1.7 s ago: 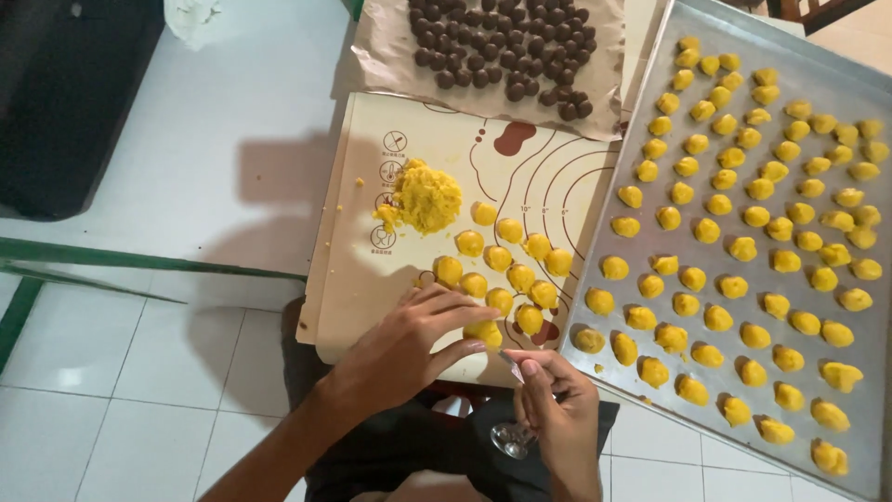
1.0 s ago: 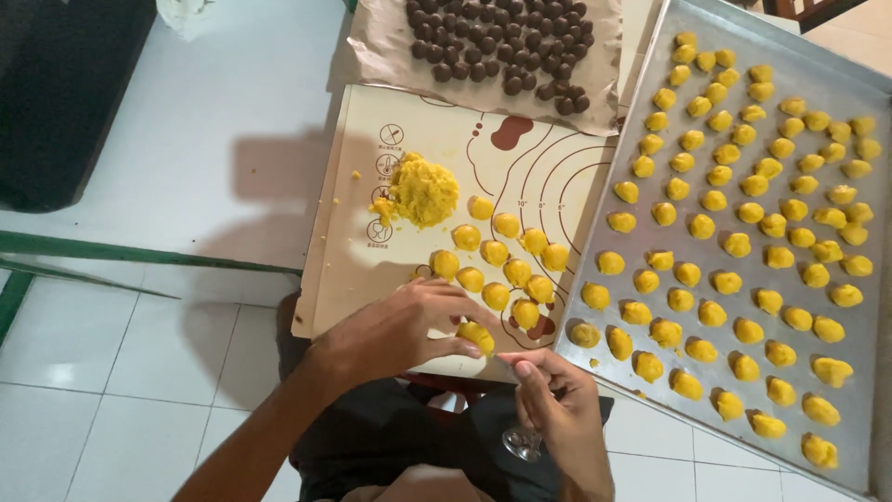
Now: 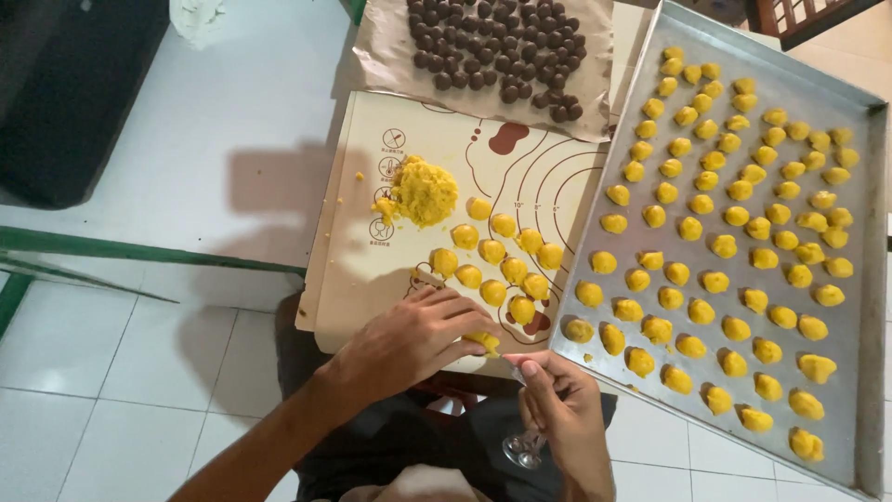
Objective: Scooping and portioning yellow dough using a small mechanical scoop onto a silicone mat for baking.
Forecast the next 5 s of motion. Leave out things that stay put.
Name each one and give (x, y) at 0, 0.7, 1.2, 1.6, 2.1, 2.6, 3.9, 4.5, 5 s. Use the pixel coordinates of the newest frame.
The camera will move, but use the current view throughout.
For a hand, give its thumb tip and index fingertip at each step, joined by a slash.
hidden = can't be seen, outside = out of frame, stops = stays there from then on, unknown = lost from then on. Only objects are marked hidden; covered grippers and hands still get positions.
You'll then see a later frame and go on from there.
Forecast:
metal measuring spoon set: (524, 385) (527, 394) (527, 393) (526, 389) (528, 398) (524, 384) (543, 381) stops
yellow dough ball: (482, 342) (485, 347) (485, 347) (492, 340) (492, 350) (487, 328) (571, 220) (565, 228) (562, 230)
left hand: (484, 351)/(496, 332) (486, 359)/(505, 332) (486, 356)/(499, 336) (489, 350)/(498, 324) (487, 363)/(511, 337) (483, 348)/(504, 311) (571, 236)/(580, 213) (579, 245)/(572, 218) (538, 214)/(543, 184)
right hand: (527, 362)/(501, 361) (529, 370)/(508, 366) (530, 371)/(509, 369) (531, 369)/(510, 363) (534, 374)/(509, 369) (528, 352)/(503, 347) (547, 352)/(524, 353) stops

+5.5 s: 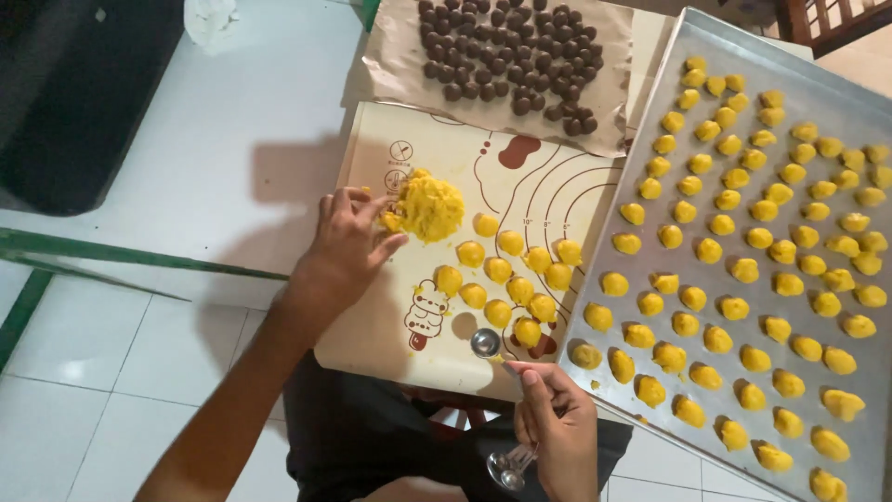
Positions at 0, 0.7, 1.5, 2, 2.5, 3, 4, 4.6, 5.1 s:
metal measuring spoon set: (521, 397) (518, 397) (515, 390) (516, 391) (518, 394) (511, 387) (484, 375) (493, 368) (499, 370)
yellow dough ball: hidden (393, 225) (396, 236) (400, 234) (403, 233) (409, 255) hidden (475, 324) (476, 324)
left hand: (405, 242)/(387, 194) (411, 234)/(402, 212) (412, 246)/(405, 231) (443, 238)/(406, 200) (417, 238)/(412, 216) (410, 272)/(415, 247) (445, 331)/(482, 307) (443, 356)/(472, 305) (454, 345)/(482, 299)
right hand: (529, 370)/(506, 365) (522, 369)/(500, 365) (521, 362)/(499, 361) (522, 364)/(501, 363) (523, 370)/(502, 366) (519, 362)/(497, 362) (490, 349)/(470, 346) (503, 350)/(483, 342) (508, 353)/(488, 347)

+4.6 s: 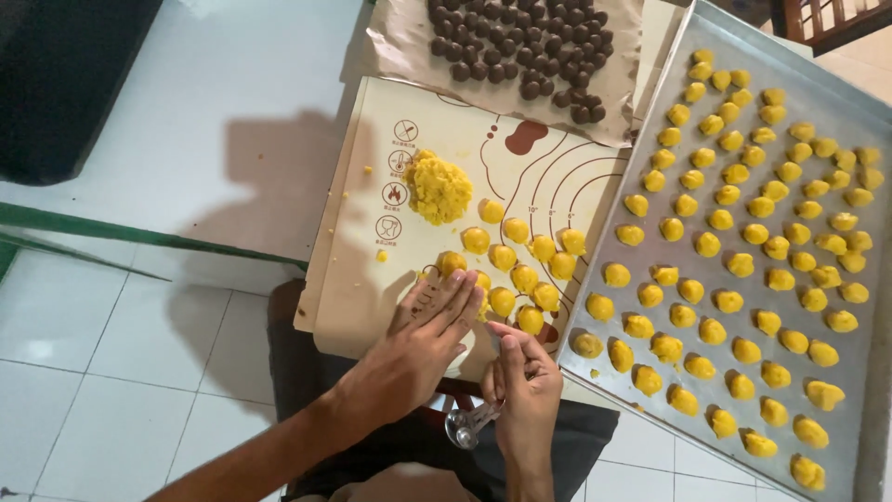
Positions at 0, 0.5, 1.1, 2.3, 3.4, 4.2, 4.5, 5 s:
metal measuring spoon set: (498, 354) (504, 356) (516, 362) (507, 357) (531, 393) (532, 395) (534, 389) (540, 400)
yellow dough ball: (481, 310) (483, 309) (494, 317) (475, 308) (496, 351) (491, 350) (498, 306) (556, 213)
left hand: (447, 341)/(479, 290) (460, 331)/(490, 284) (476, 356)/(498, 296) (466, 308)/(467, 268) (471, 354)/(507, 329) (474, 354)/(500, 339) (497, 323)/(514, 299) (529, 233)/(567, 205)
right hand: (508, 336)/(487, 328) (514, 339)/(492, 333) (527, 346)/(502, 340) (516, 340)/(493, 337) (536, 367)/(510, 366) (536, 367)/(511, 362) (542, 362)/(517, 360) (545, 371)/(521, 369)

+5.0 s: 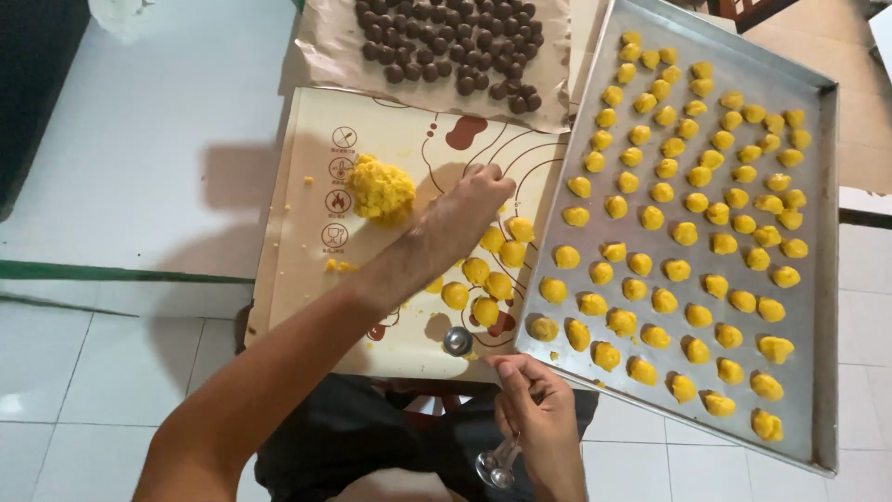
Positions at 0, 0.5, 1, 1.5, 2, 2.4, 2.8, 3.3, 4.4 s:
metal measuring spoon set: (500, 390) (492, 387) (487, 385) (479, 386) (476, 385) (469, 373) (462, 364) (446, 366) (460, 364)
yellow dough ball: hidden hidden hidden hidden (360, 193) (362, 224) (436, 322) (404, 318) (421, 318)
left hand: (479, 227)/(512, 196) (484, 226)/(501, 201) (363, 170)/(368, 140) (388, 216)/(374, 156) (378, 205)/(370, 179) (364, 238)/(366, 222) (408, 352)/(437, 308) (428, 346)/(439, 313) (438, 330)/(431, 291)
right hand: (502, 361)/(481, 362) (494, 358)/(472, 361) (491, 357)/(468, 359) (480, 357)/(459, 358) (477, 357)/(455, 357) (475, 347)/(452, 348) (467, 342)/(447, 343) (450, 353)/(434, 353) (469, 352)/(448, 346)

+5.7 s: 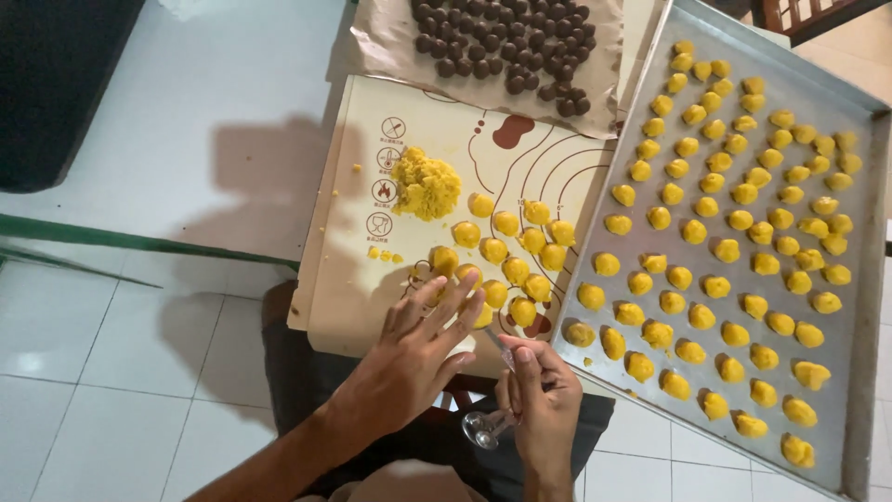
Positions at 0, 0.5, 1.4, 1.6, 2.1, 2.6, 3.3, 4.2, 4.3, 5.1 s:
metal measuring spoon set: (509, 360) (512, 364) (516, 373) (520, 387) (524, 389) (531, 370) (537, 368) (544, 370) (544, 371) (548, 382)
yellow dough ball: (478, 314) (472, 318) (475, 331) (474, 347) (481, 352) (497, 323) hidden (520, 269) (512, 232) (515, 201)
left hand: (470, 360)/(483, 293) (463, 295)/(484, 301) (476, 352)/(496, 323) (476, 368)/(492, 349) (485, 361)/(488, 347) (494, 339)/(521, 313) (506, 356)/(529, 331) (512, 290)/(526, 270) (511, 249)/(525, 226) (508, 215)/(526, 196)
right hand: (520, 349)/(497, 342) (522, 346)/(497, 345) (526, 356)/(500, 354) (527, 368)/(503, 370) (526, 367)/(503, 372) (542, 351)/(516, 352) (549, 349)/(524, 345) (555, 354)/(531, 350) stops

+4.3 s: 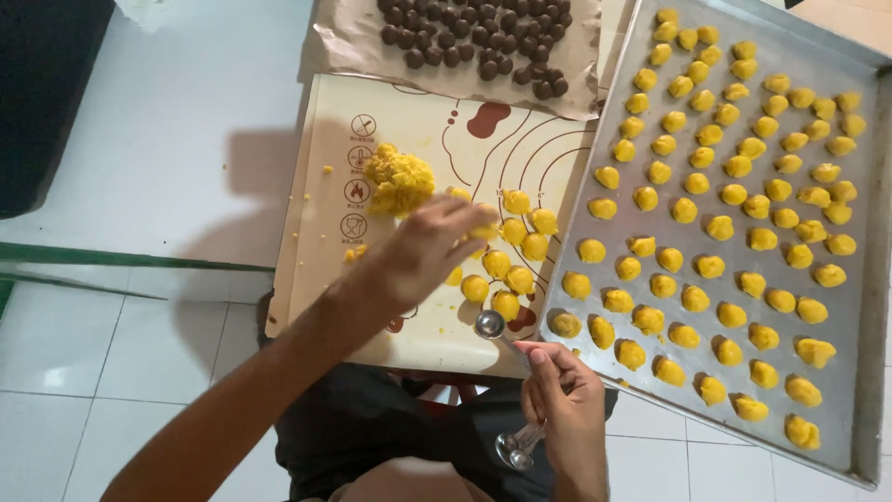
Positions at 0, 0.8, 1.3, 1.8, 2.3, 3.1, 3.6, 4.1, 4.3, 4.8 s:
metal measuring spoon set: (527, 367) (531, 378) (533, 378) (532, 378) (528, 372) (513, 368) (507, 365) (474, 343) (460, 341) (462, 348)
yellow dough ball: (484, 227) (491, 193) stops
small piece of yellow dough: hidden hidden hidden hidden hidden hidden hidden (407, 260) (419, 299) (432, 306)
left hand: (483, 245)/(497, 220) (484, 209)/(503, 187) (500, 177)/(507, 187) (494, 176)/(502, 158) (423, 173)/(423, 139) (413, 199)/(423, 162) (401, 191)/(402, 156) (408, 280)/(415, 254) (419, 318)/(429, 272) (430, 315)/(443, 282)
right hand: (534, 348)/(512, 347) (537, 351)/(513, 349) (540, 351)/(516, 349) (539, 352)/(515, 349) (535, 350)/(512, 348) (519, 349)/(498, 349) (514, 346)/(492, 346) (480, 324)/(460, 325) (465, 320)/(445, 323) (469, 331)/(449, 331)

